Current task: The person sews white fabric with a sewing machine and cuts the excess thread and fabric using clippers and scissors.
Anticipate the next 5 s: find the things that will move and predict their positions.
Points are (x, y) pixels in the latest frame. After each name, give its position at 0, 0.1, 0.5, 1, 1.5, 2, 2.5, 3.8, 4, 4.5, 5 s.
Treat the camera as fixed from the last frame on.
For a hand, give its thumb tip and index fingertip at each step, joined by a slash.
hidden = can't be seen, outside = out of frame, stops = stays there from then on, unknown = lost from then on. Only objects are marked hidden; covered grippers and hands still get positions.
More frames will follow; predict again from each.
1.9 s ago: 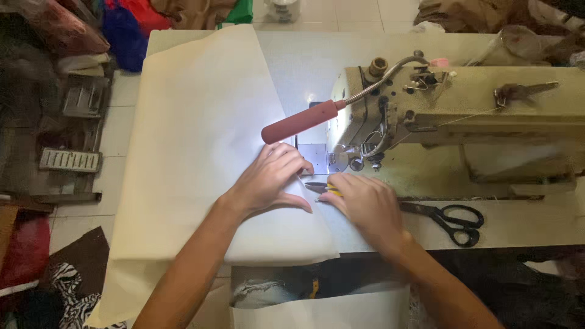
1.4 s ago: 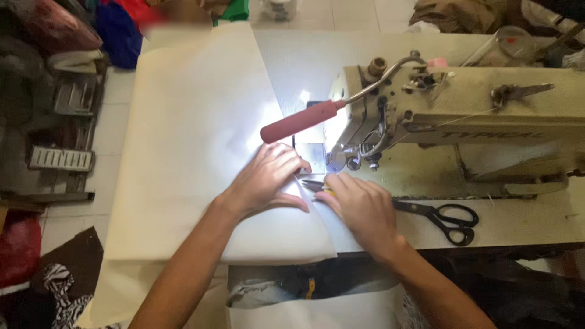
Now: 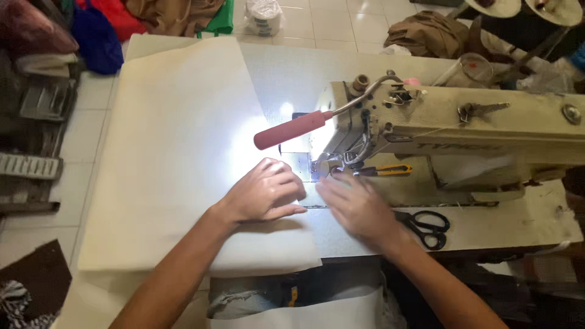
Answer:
left hand: (304, 212)/(296, 198) (304, 209)/(296, 196) (295, 195)/(290, 187) (287, 190)/(283, 186) (285, 190)/(280, 186) stops
right hand: (327, 199)/(315, 189) (323, 207)/(314, 196) (332, 191)/(324, 188) (320, 215)/(300, 196) (336, 177)/(334, 168) (323, 205)/(307, 183) (332, 193)/(314, 173) (316, 211)/(299, 190) (319, 210)/(299, 189) (318, 215)/(301, 197) (324, 202)/(308, 192)

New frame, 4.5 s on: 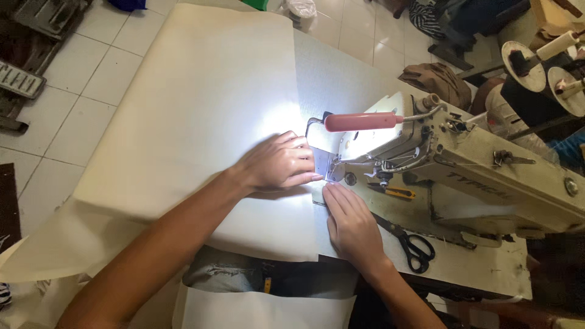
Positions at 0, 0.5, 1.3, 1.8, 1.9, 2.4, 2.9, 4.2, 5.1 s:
large white fabric with zipper: (207, 128) (207, 128) (207, 128) (207, 128) (207, 128) (211, 143) (207, 154) (67, 143) (224, 181)
left hand: (319, 176)/(307, 174) (319, 176)/(307, 173) (319, 174)/(307, 173) (316, 166)/(308, 167) (296, 186)/(295, 180) (107, 264)/(101, 260) outside (264, 40)/(260, 35) (336, 159)/(331, 124)
right hand: (332, 213)/(323, 191) (342, 203)/(329, 188) (369, 187)/(369, 180) (273, 267)/(258, 242) (282, 260)/(264, 240) (298, 222)/(282, 208) outside/(130, 279) (270, 312)/(254, 290) (323, 273)/(310, 260)

